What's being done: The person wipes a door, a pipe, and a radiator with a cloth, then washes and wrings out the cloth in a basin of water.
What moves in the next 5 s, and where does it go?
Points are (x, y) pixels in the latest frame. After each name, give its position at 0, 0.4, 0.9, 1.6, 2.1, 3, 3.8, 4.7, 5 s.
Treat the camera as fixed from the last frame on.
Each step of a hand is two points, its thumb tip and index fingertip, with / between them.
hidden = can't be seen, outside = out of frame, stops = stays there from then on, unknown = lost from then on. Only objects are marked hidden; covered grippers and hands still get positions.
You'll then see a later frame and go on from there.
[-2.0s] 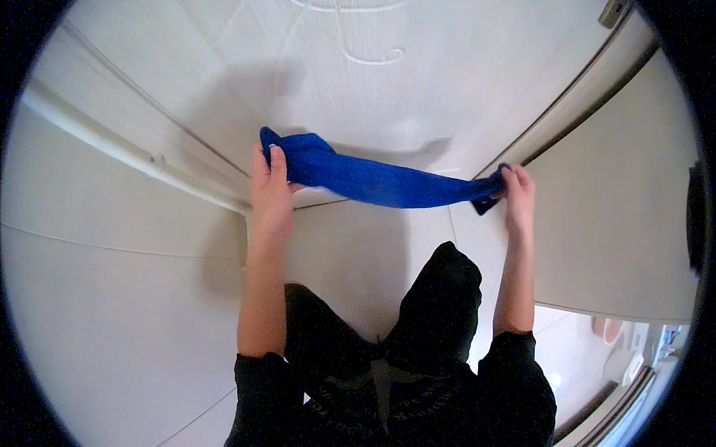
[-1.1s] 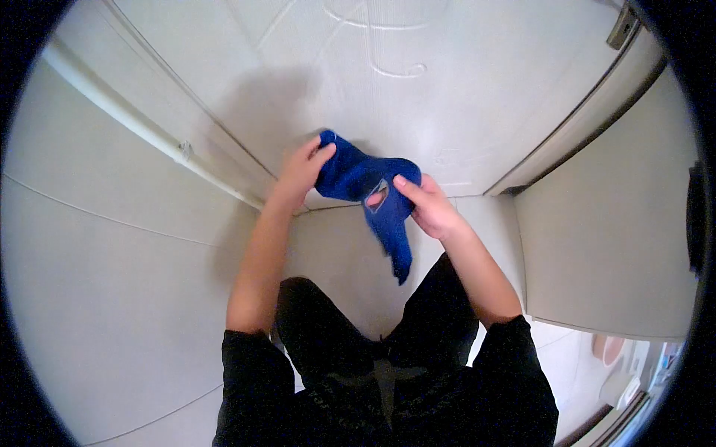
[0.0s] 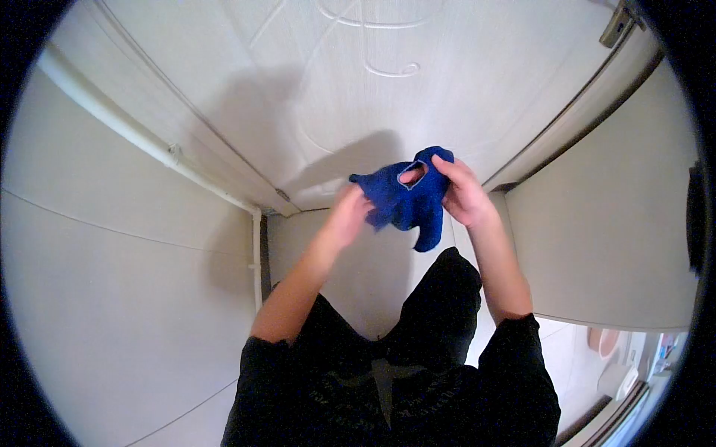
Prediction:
blue cleaning cloth: (407, 198) (388, 194) (383, 186) (385, 199) (381, 220) (382, 209) (477, 154) (465, 103) (479, 19)
left hand: (363, 181)/(382, 178) (331, 170)/(334, 177) (301, 160)/(316, 160) (332, 179)/(322, 157) (341, 212)/(315, 175) (339, 198)/(351, 197) (395, 155)/(393, 116) (283, 76)/(239, 33) (283, 78)/(240, 36)
right hand: (438, 154)/(415, 162) (433, 168)/(427, 173) (455, 187)/(455, 162) (463, 153)/(451, 156) (426, 208)/(421, 187) (411, 184)/(414, 187) (521, 162)/(494, 129) (432, 111)/(465, 91) (428, 39)/outside

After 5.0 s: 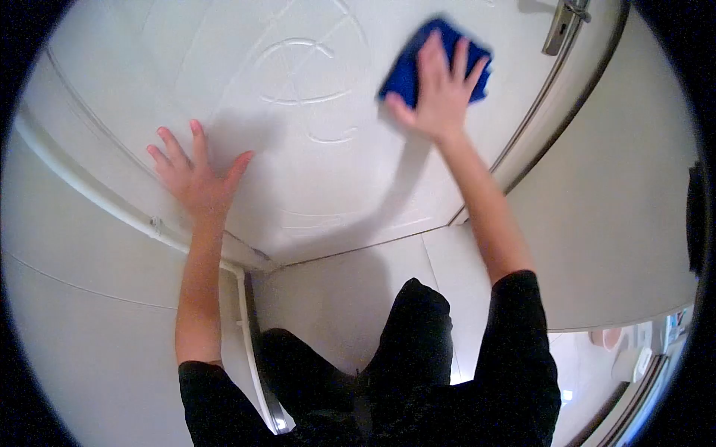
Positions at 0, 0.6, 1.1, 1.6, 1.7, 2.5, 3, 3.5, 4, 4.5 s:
blue cleaning cloth: (435, 65) (369, 154) (279, 164) (131, 71) (116, 80) (74, 106) (115, 170) (47, 115) (204, 223) (227, 239)
left hand: (247, 154)/(198, 118) (248, 157)/(197, 121) (151, 193)/(111, 171) (130, 199)/(102, 183) (129, 196)/(98, 188) (121, 204)/(89, 196) (121, 209)/(94, 197) (121, 208)/(95, 197) (121, 202)/(101, 195) (104, 201)/(84, 198)
right hand: (385, 95)/(420, 40) (352, 185)/(331, 165) (269, 201)/(242, 181) (134, 105)/(95, 71) (120, 117)/(83, 87) unknown

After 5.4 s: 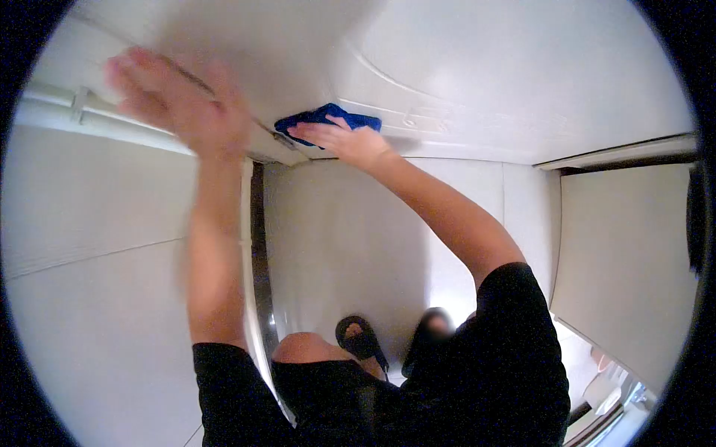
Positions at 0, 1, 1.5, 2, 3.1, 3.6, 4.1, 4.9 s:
blue cleaning cloth: (328, 122) (408, 130) (495, 150) (478, 145) (566, 153) (493, 121) (627, 138) (579, 162)
left hand: (228, 57)/(137, 49) (313, 75)/(233, 50) (306, 67)/(228, 53) (297, 68)/(230, 55) (326, 88)/(266, 68) (334, 134)/(290, 124) (315, 136)/(276, 129) (345, 125)/(306, 117)
right hand: (333, 141)/(294, 131) (401, 147)/(377, 133) (498, 148)/(518, 155) (486, 142)/(506, 151) (587, 152)/(585, 144) (459, 149)/(460, 116) (629, 130)/(652, 145) (563, 156)/(594, 161)

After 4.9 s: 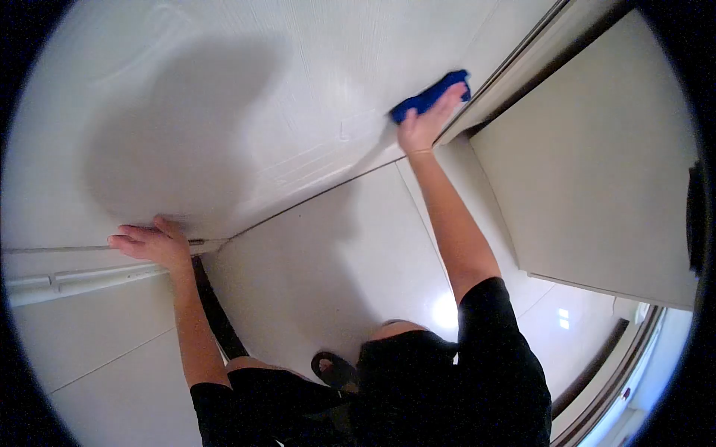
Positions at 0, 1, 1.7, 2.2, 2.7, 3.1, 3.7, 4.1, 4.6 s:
blue cleaning cloth: (431, 96) (334, 181) (296, 197) (249, 217) (193, 237) (114, 296) hidden hidden hidden
left hand: (157, 212)/(118, 229) (163, 214)/(120, 226) (200, 234)/(175, 230) (202, 241)/(176, 233) (180, 293)/(151, 286) (100, 388)/(66, 389) unknown
right hand: (406, 102)/(452, 82) (354, 170)/(337, 163) (309, 185)/(290, 184) (250, 213)/(227, 224) (221, 258)/(213, 234) (154, 357)/(175, 335) unknown

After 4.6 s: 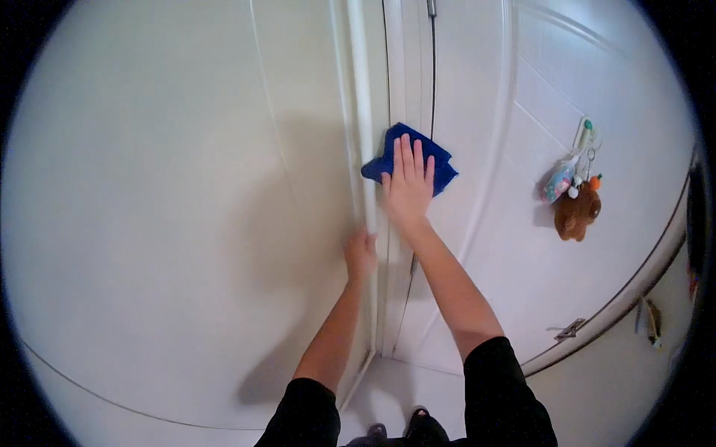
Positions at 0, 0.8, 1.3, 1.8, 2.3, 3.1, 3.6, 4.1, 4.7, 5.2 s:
blue cleaning cloth: (412, 160) outside outside outside outside outside outside outside (362, 119) (365, 189)
right hand: (386, 172)/(401, 138) outside outside unknown

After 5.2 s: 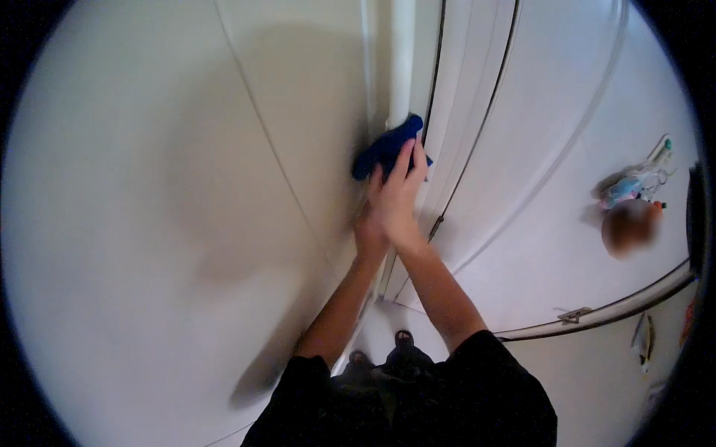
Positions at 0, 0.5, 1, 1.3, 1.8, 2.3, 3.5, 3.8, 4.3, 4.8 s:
blue cleaning cloth: (388, 149) (386, 172) (390, 189) (388, 213) (390, 213) (382, 229) (376, 272) (381, 284) (373, 294) (367, 304)
left hand: (396, 207)/(383, 186) (384, 242)/(380, 223) (379, 264)/(374, 244) (363, 288)/(361, 267) (357, 306)/(356, 291) (340, 310)/(338, 296) (348, 306)/(336, 298) (342, 310)/(342, 297) (333, 311)/(338, 298) (335, 313)/(340, 301)
right hand: (381, 165)/(411, 137) (387, 186)/(415, 152) (382, 198)/(410, 174) (380, 220)/(406, 201) (380, 220)/(405, 200) (374, 233)/(396, 221) (376, 277)/(370, 273) (381, 290)/(376, 286) (374, 301)/(367, 296) (367, 310)/(360, 307)

